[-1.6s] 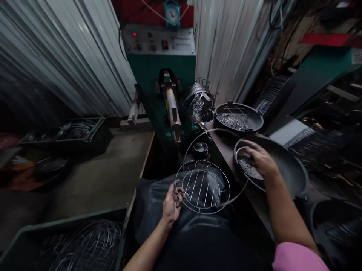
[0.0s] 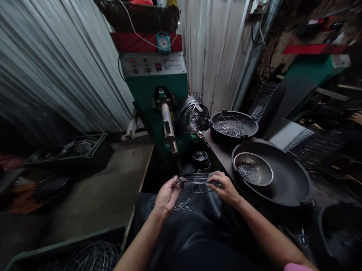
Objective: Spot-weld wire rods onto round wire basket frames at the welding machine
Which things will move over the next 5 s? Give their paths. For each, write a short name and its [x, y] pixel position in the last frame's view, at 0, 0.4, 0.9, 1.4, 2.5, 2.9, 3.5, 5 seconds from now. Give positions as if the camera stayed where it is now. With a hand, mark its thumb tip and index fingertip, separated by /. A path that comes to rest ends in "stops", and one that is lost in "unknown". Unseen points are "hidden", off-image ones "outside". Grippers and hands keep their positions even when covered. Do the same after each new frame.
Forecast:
round wire basket frame with grid bars: [196, 185] [196, 182] [196, 179] [179, 181] [177, 162] [175, 159] [175, 156] [177, 163]
thin wire ring: [196, 179] [195, 176] [196, 172] [179, 174] [176, 156] [175, 154] [174, 152] [177, 157]
left hand: [176, 178]/[177, 177] [186, 194]/[182, 171] [185, 186]/[181, 171] [173, 190]/[170, 178] [172, 167]/[169, 163] [172, 164]/[168, 161] [172, 162]/[168, 158] [184, 166]/[179, 167]
right hand: [206, 184]/[207, 185] [212, 177]/[214, 179] [213, 172]/[210, 169] [185, 177]/[185, 177] [182, 156]/[185, 159] [182, 154]/[185, 156] [181, 150]/[184, 152] [188, 159]/[189, 162]

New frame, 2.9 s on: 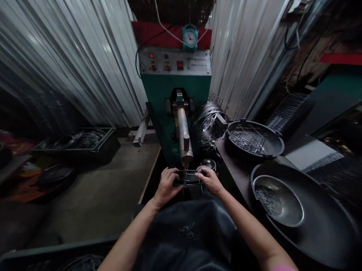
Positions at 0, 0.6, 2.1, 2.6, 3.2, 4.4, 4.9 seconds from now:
round wire basket frame with grid bars: [187, 178] [187, 175] [189, 184] [184, 183] [185, 181] [183, 186] [187, 189]
thin wire ring: [187, 172] [187, 169] [190, 176] [185, 174] [187, 175] [186, 178] [189, 181]
left hand: [182, 183]/[178, 180] [183, 181]/[178, 177] [196, 189]/[190, 187] [190, 184]/[185, 183] [193, 189]/[182, 179] [185, 184]/[180, 187] [181, 189]/[176, 189]
right hand: [196, 173]/[199, 176] [195, 169]/[198, 171] [203, 182]/[203, 185] [194, 175]/[196, 179] [233, 225]/[230, 218] outside/[292, 257] [241, 232]/[237, 224]

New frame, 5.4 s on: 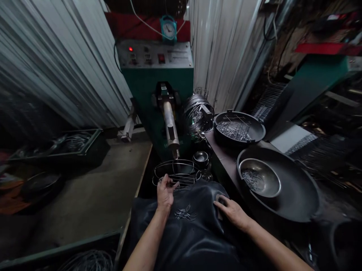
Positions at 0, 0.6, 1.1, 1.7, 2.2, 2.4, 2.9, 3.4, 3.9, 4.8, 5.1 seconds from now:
round wire basket frame with grid bars: [176, 178] [169, 183] [174, 184] [174, 177] [176, 167] [177, 167] [180, 169] [179, 170] [178, 170] stops
thin wire ring: [176, 168] [170, 177] [175, 177] [175, 171] [176, 161] [177, 160] [181, 163] [180, 163] [178, 162] [177, 165] [176, 162]
left hand: [167, 175]/[166, 180] [162, 185]/[157, 189] [167, 186]/[162, 188] [167, 179]/[163, 181] [169, 169]/[166, 171] [169, 167]/[167, 169] [186, 170]/[172, 168] [174, 171]/[175, 171] [171, 168]/[174, 169] [163, 173]/[172, 173] [161, 170]/[171, 170]
right hand: [226, 208]/[214, 203] [215, 196]/[211, 191] [192, 182]/[194, 177] [189, 170]/[191, 168] [189, 161]/[192, 159] [189, 159]/[191, 158] [205, 160]/[204, 158] [188, 163]/[190, 161] [192, 158]/[193, 157] [190, 166]/[191, 164] [182, 160]/[183, 158]

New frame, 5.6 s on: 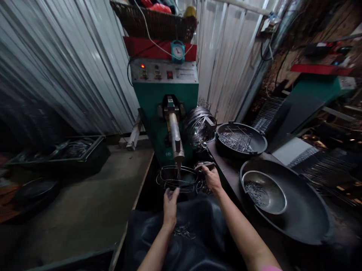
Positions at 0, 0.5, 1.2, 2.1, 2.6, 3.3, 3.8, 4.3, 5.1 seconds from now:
left hand: [174, 186]/[170, 185] [191, 187]/[184, 181] [182, 182]/[172, 179] [180, 183]/[171, 183] [174, 184]/[166, 186] [174, 182]/[167, 184] [176, 183]/[166, 182] [186, 180]/[178, 180] [172, 178]/[170, 180]
right hand: [200, 164]/[200, 163] [202, 176]/[203, 173] [183, 169]/[186, 168] [198, 168]/[199, 166] [189, 173]/[189, 170] [185, 171]/[187, 168] [192, 165]/[194, 163] [202, 175]/[202, 172] [185, 169]/[186, 166]

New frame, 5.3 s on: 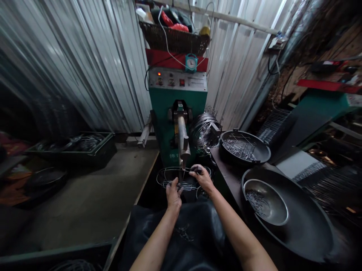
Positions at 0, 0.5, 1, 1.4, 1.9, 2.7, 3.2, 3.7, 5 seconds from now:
round wire basket frame with grid bars: [179, 179] [179, 181] [178, 180] [178, 179] [180, 180] [180, 180] [179, 180] [179, 178] [177, 191]
thin wire ring: [179, 172] [180, 173] [178, 172] [178, 172] [180, 174] [180, 174] [179, 173] [179, 172] [179, 184]
left hand: [177, 179]/[174, 182] [176, 180]/[175, 182] [175, 180]/[174, 182] [176, 179]/[174, 182] [177, 181]/[176, 183] [177, 181]/[175, 183] [176, 180]/[174, 182] [177, 178]/[176, 181] [162, 191]/[166, 197]
right hand: [190, 172]/[192, 170] [187, 172]/[190, 171] [191, 172]/[192, 169] [192, 173]/[192, 169] [190, 173]/[193, 170] [192, 170]/[193, 165] [190, 172]/[194, 167] [189, 170]/[193, 165] [201, 186]/[199, 181]

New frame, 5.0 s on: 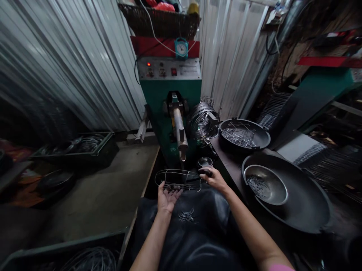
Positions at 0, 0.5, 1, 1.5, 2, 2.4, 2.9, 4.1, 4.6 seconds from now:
round wire basket frame with grid bars: [179, 181] [186, 210] [189, 216] [189, 213] [184, 212] [189, 213] [192, 206] [194, 206] [187, 204]
thin wire ring: [180, 175] [186, 200] [189, 206] [190, 205] [184, 205] [189, 206] [193, 199] [195, 197] [187, 194]
left hand: [165, 183]/[169, 187] [165, 210]/[177, 217] [181, 214]/[179, 205] [183, 208]/[177, 210] [171, 214]/[169, 201] [184, 212]/[180, 213] [181, 208]/[183, 207] [191, 203]/[190, 195] [189, 198]/[190, 194]
right hand: [201, 174]/[200, 170] [203, 198]/[199, 193] [203, 204]/[196, 199] [201, 204]/[195, 200] [202, 205]/[196, 200] [201, 205]/[196, 201] [203, 197]/[199, 191] [290, 210]/[297, 210] [289, 257]/[295, 256]

